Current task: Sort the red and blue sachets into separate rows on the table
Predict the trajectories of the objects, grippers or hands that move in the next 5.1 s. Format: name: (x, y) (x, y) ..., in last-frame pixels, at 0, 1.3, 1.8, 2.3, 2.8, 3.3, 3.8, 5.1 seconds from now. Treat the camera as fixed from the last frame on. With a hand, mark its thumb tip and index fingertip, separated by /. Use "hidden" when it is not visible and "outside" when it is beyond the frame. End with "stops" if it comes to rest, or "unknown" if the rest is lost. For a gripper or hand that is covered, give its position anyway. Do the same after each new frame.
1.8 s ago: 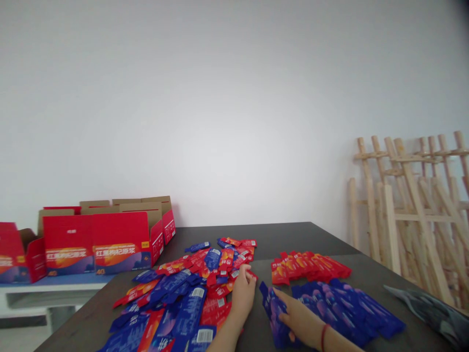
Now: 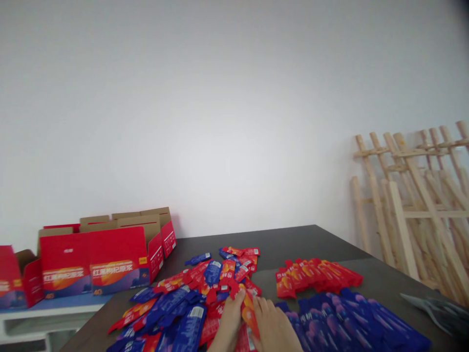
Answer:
red sachet: (248, 314) hidden hidden (276, 286) (276, 286) hidden hidden hidden
red sachet: (245, 340) (245, 340) (245, 338) (257, 307) (250, 319) (264, 299) (274, 286) hidden
left hand: (245, 289)/(249, 296) (245, 300)/(246, 299) (252, 342)/(253, 325) (247, 300)/(248, 296) (243, 285)/(249, 288) (228, 279)/(232, 278) (232, 282)/(238, 283) (244, 288)/(248, 291)

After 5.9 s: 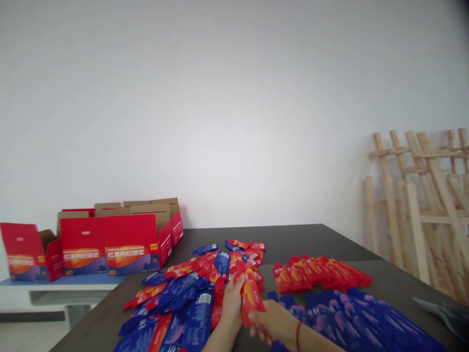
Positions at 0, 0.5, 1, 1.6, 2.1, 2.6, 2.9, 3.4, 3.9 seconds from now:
red sachet: (251, 296) hidden hidden (281, 276) (279, 274) (279, 274) (279, 274) (279, 274) hidden
red sachet: hidden hidden hidden hidden (251, 260) (259, 281) (249, 296) (255, 285) hidden
left hand: (246, 275)/(245, 274) (243, 274)/(244, 270) (245, 276)/(247, 274) (244, 277)/(247, 276) (244, 278)/(246, 277) (249, 278)/(249, 276) (241, 275)/(240, 275) (233, 272)/(236, 270) (258, 283)/(263, 281)

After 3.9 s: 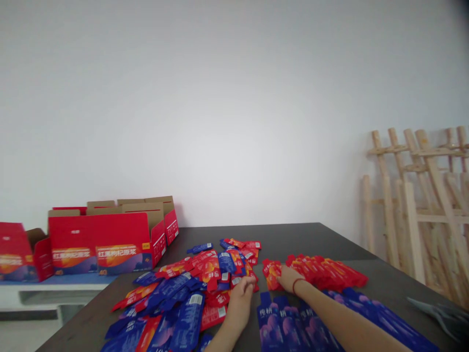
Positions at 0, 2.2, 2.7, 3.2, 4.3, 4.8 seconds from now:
red sachet: hidden (251, 287) (262, 280) (270, 274) hidden (272, 276)
blue sachet: hidden hidden (240, 274) (240, 274) (244, 275) (244, 314)
left hand: (251, 283)/(256, 281) (253, 279)/(249, 272) (235, 272)/(231, 264) (225, 272)/(224, 265) (235, 271)/(230, 267) (248, 281)/(248, 278)

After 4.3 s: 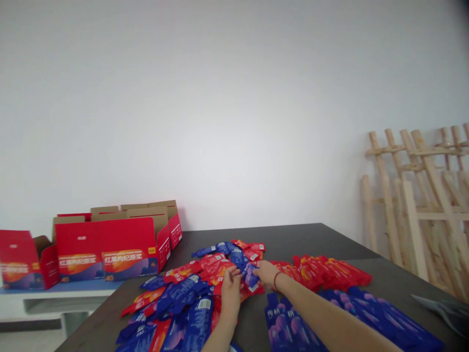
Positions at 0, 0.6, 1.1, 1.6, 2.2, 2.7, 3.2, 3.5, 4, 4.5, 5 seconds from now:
blue sachet: (251, 277) (254, 314) (275, 329) (275, 313) (275, 313) hidden hidden hidden hidden hidden hidden
blue sachet: (235, 348) (235, 348) (235, 348) (235, 348) outside (257, 310) (262, 333) (270, 328) (278, 333) stops
blue sachet: (198, 326) (198, 326) (198, 326) (198, 326) (198, 326) (198, 326) (198, 326) (198, 326) (200, 321) outside outside
left hand: (241, 273)/(236, 269) (255, 282)/(254, 280) (250, 281)/(253, 277) (241, 270)/(244, 270) (239, 270)/(243, 269) (254, 277)/(261, 282) (264, 298)/(261, 298) (262, 309)/(261, 293) outside/(200, 315) outside outside
right hand: (248, 271)/(250, 270) (271, 327)/(257, 294) (285, 329)/(279, 330) (266, 331)/(257, 322) outside (262, 318)/(261, 321) (268, 343)/(256, 308) (268, 345)/(264, 317) (277, 349)/(274, 321) outside/(231, 340) outside

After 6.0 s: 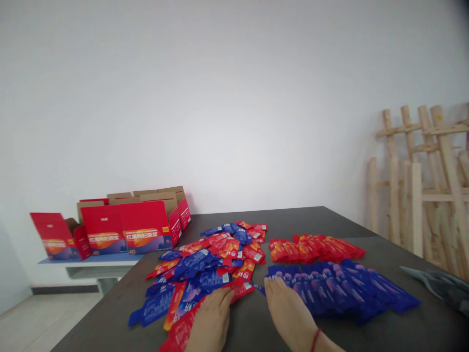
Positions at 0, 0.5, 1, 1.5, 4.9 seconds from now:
blue sachet: (270, 294) (273, 286) (276, 282) (266, 284) (266, 284)
red sachet: (241, 288) (243, 286) (242, 284) (244, 299) (273, 251)
left hand: (225, 311)/(236, 293) (233, 307)/(236, 295) (232, 304)/(237, 296) (231, 291)/(238, 293) (241, 287)/(248, 273)
right hand: (271, 299)/(260, 284) (255, 287)/(261, 288) (263, 295)/(261, 281) (258, 306)/(248, 286) (287, 242)/(291, 235)

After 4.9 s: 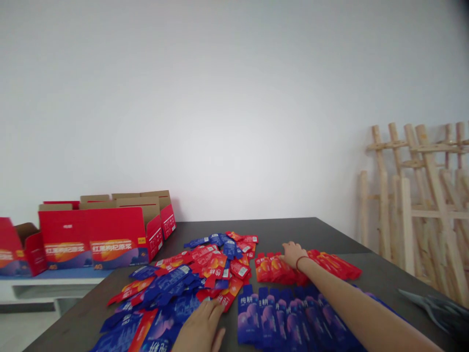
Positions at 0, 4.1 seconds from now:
left hand: (224, 318)/(233, 298) (223, 271)/(226, 282)

